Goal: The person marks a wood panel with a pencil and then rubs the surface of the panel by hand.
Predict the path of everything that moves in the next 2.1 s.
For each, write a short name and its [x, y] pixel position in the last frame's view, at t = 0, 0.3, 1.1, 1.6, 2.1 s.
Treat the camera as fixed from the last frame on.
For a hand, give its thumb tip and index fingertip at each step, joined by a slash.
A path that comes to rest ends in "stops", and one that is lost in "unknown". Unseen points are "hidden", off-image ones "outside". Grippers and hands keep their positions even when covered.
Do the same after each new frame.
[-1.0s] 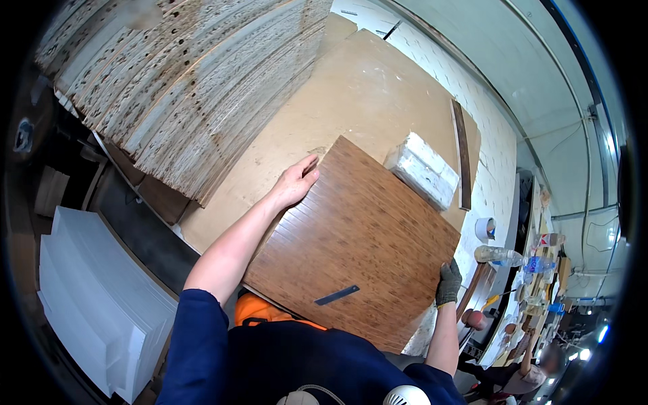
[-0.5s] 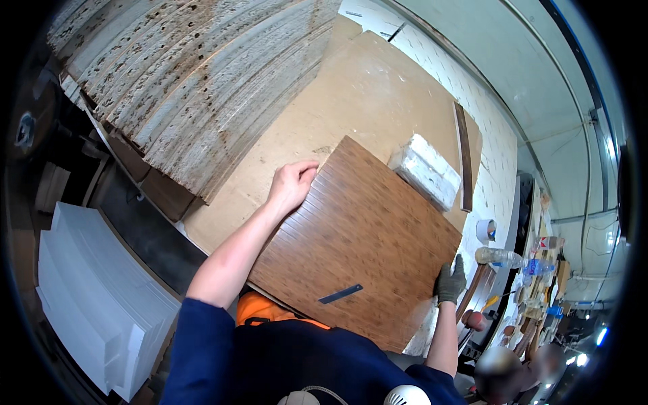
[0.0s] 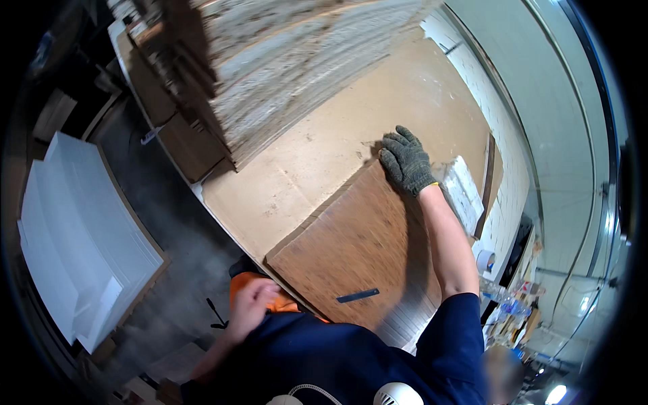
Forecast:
left hand: [266, 287]/[269, 285] [290, 287]/[287, 278] [294, 279]/[284, 273] [284, 275]/[279, 274] [322, 200]/[315, 165]
right hand: [384, 157]/[386, 142] [314, 236]/[313, 221] [302, 230]/[298, 215] [327, 313]/[339, 281] [392, 312]/[409, 305]

